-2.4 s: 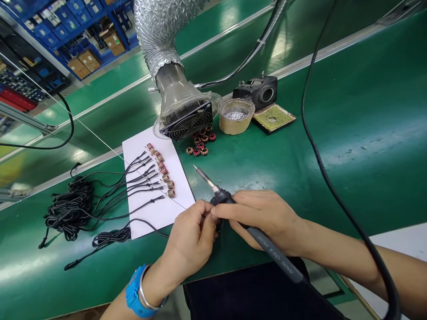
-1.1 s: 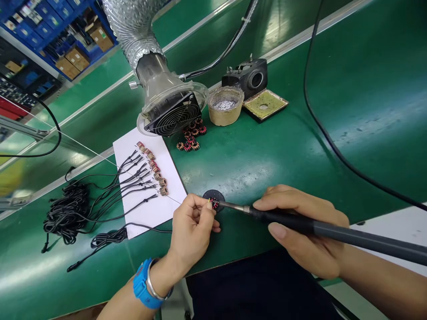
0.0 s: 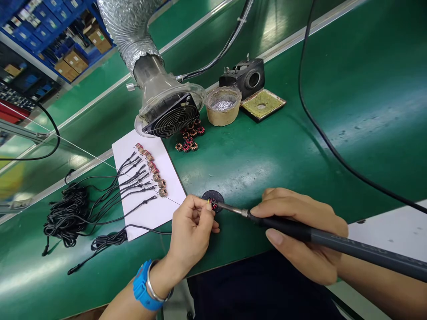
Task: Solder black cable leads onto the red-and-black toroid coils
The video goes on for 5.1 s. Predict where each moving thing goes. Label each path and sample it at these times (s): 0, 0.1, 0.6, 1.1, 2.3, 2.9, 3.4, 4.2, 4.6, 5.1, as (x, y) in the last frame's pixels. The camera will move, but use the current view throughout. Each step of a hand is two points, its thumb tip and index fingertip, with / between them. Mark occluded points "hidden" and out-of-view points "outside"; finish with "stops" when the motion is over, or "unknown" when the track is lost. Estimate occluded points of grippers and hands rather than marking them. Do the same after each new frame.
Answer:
soldering iron: (304, 232) (304, 233) (309, 232) (308, 233) (311, 231) (309, 230) (318, 187) (236, 203) (231, 202) (232, 214)
thin solder wire: (107, 164) (107, 163) (108, 163) (108, 164) (108, 165) (108, 164) (100, 161) (99, 160) (101, 161) (102, 142)
left hand: (212, 203)/(210, 211) (213, 203)/(210, 211) (211, 203)/(210, 211) (211, 203)/(209, 212) (209, 201)/(208, 208) (208, 201)/(208, 210) (208, 200)/(207, 209) (205, 199)/(201, 199) (204, 200)/(201, 201) (210, 213)/(207, 199)
right hand: (271, 228)/(252, 217) (273, 230)/(253, 218) (278, 229)/(258, 216) (275, 229)/(255, 217) (277, 228)/(260, 215) (276, 226)/(258, 213) (276, 180)/(263, 168) (221, 199)/(208, 198) (219, 199)/(206, 199) (216, 207)/(202, 209)

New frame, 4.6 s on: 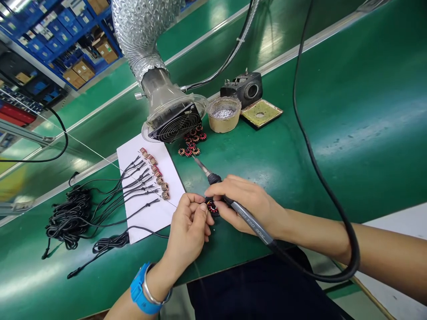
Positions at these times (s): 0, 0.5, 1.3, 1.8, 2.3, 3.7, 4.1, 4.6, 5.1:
soldering iron: (234, 204) (234, 215) (237, 223) (238, 224) (298, 226) (312, 235) (312, 236) (309, 235) (312, 234)
thin solder wire: (110, 163) (112, 145) (110, 160) (110, 160) (112, 161) (115, 164) stops
left hand: (206, 202)/(204, 204) (212, 215)/(210, 202) (212, 214)/(215, 218) (210, 210)/(213, 219) (211, 206)/(213, 216) stops
right hand: (222, 201)/(209, 201) (219, 208)/(206, 210) (218, 216)/(205, 210) (222, 214)/(207, 208) (262, 216)/(253, 196) (280, 232)/(265, 219) (279, 232)/(263, 219) (275, 230)/(260, 217) (279, 230)/(264, 217)

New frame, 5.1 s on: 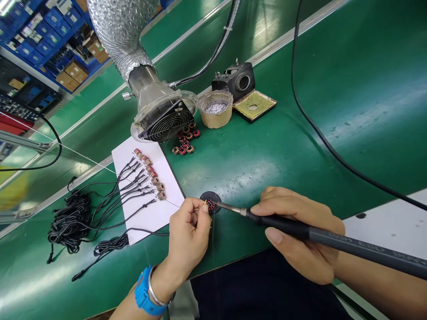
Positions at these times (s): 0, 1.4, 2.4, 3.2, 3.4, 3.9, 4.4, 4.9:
soldering iron: (302, 231) (300, 229) (304, 227) (230, 219) (231, 220) (230, 216) (224, 233) (229, 222)
bundled black cable: (111, 244) (112, 243) (105, 250) (110, 242) (110, 242) (108, 243) (104, 247) (104, 248)
thin solder wire: (107, 169) (108, 167) (96, 164) (106, 171) (107, 170) (104, 171) (97, 167) (97, 167)
left hand: (205, 205)/(208, 212) (206, 207)/(208, 215) (202, 206)/(205, 215) (204, 210)/(207, 215) (204, 210)/(207, 216) (203, 209)/(208, 219) (203, 213)/(207, 223) (204, 208)/(207, 219)
right hand: (270, 227)/(254, 216) (269, 226)/(253, 215) (266, 217)/(251, 202) (214, 213)/(199, 206) (213, 215)/(199, 207) (217, 209)/(201, 204) (211, 217)/(196, 214) (213, 212)/(199, 206)

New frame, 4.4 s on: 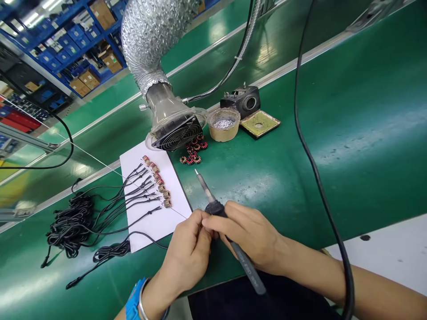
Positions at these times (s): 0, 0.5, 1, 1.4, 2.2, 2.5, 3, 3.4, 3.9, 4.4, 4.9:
soldering iron: (234, 244) (237, 233) (310, 234) (305, 233) (311, 238) (313, 238) (322, 223) (271, 148) (236, 217) (249, 213) (253, 217)
red-and-black toroid coil: (215, 217) (215, 216) (216, 215) (216, 216) (216, 216) (217, 216) (215, 215) (215, 217) (215, 216) (225, 211) (225, 217)
bundled black cable: (112, 251) (112, 251) (116, 249) (118, 248) (120, 245) (121, 245) (115, 249) (113, 252) (112, 251) (107, 253) (106, 255)
thin solder wire: (112, 170) (112, 170) (117, 172) (118, 174) (122, 175) (122, 175) (115, 168) (113, 165) (112, 171) (107, 155) (106, 165)
left hand: (210, 223)/(214, 233) (211, 217)/(213, 230) (212, 213)/(211, 225) (214, 214)/(212, 226) (213, 213)/(212, 226) (215, 213)/(212, 226) (210, 214)/(211, 226) (210, 217)/(210, 222) (212, 229)/(209, 212) (215, 225)/(214, 224) (207, 216)/(213, 228)
right hand: (220, 227)/(205, 223) (221, 222)/(208, 215) (274, 231)/(260, 211) (271, 227)/(260, 219) (279, 234)/(263, 223) (281, 235)/(264, 223) (285, 215)/(270, 203) (254, 144)/(239, 133) (222, 218)/(212, 216) (226, 210)/(221, 205) (228, 218)/(221, 207)

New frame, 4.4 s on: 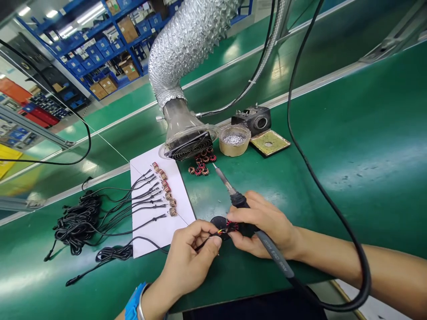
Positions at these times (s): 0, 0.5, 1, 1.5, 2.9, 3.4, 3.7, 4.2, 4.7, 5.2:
soldering iron: (257, 231) (261, 236) (257, 237) (256, 237) (238, 232) (239, 236) (239, 239) (294, 253) (295, 244) (291, 241)
red-and-black toroid coil: (232, 226) (233, 233) (231, 237) (233, 238) (217, 228) stops
thin solder wire: (125, 159) (123, 168) (124, 169) (124, 168) stops
left hand: (220, 238)/(219, 238) (213, 229)/(218, 242) (210, 226)/(214, 249) (210, 226)/(213, 252) (210, 228)/(211, 240) (215, 227)/(214, 237) (215, 223)/(217, 235) (215, 226)/(216, 236) (213, 227)/(215, 236) (212, 226)/(213, 236)
right hand: (233, 225)/(229, 219) (234, 234)/(229, 222) (233, 240)/(222, 221) (234, 238)/(222, 221) (226, 231)/(215, 225) (225, 229)/(211, 226) (226, 231)/(210, 228) (273, 246)/(252, 224) (266, 240)/(251, 233) (264, 238)/(249, 232)

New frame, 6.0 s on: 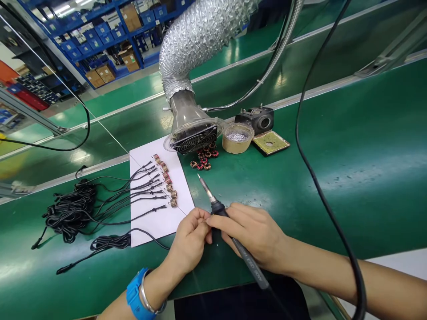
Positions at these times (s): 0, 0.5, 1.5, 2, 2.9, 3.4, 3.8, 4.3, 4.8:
soldering iron: (235, 237) (228, 236) (239, 225) (271, 229) (307, 231) (307, 241) (306, 266) (304, 277) (308, 272)
bundled black cable: (111, 242) (111, 244) (118, 238) (121, 238) (126, 236) (127, 235) (128, 235) stops
thin solder wire: (124, 149) (126, 142) (130, 153) (134, 155) (139, 161) (140, 161) (141, 162) stops
left hand: (212, 218)/(210, 226) (213, 220)/(214, 229) (216, 218)/(216, 230) (215, 216)/(216, 226) (217, 217)/(219, 224) stops
right hand: (220, 223)/(210, 223) (217, 225)/(204, 223) (224, 219)/(212, 210) (246, 217)/(233, 205) (279, 227)/(267, 218) (281, 238)/(267, 226) (278, 256)/(263, 240) (276, 263)/(260, 246) (280, 260)/(263, 245)

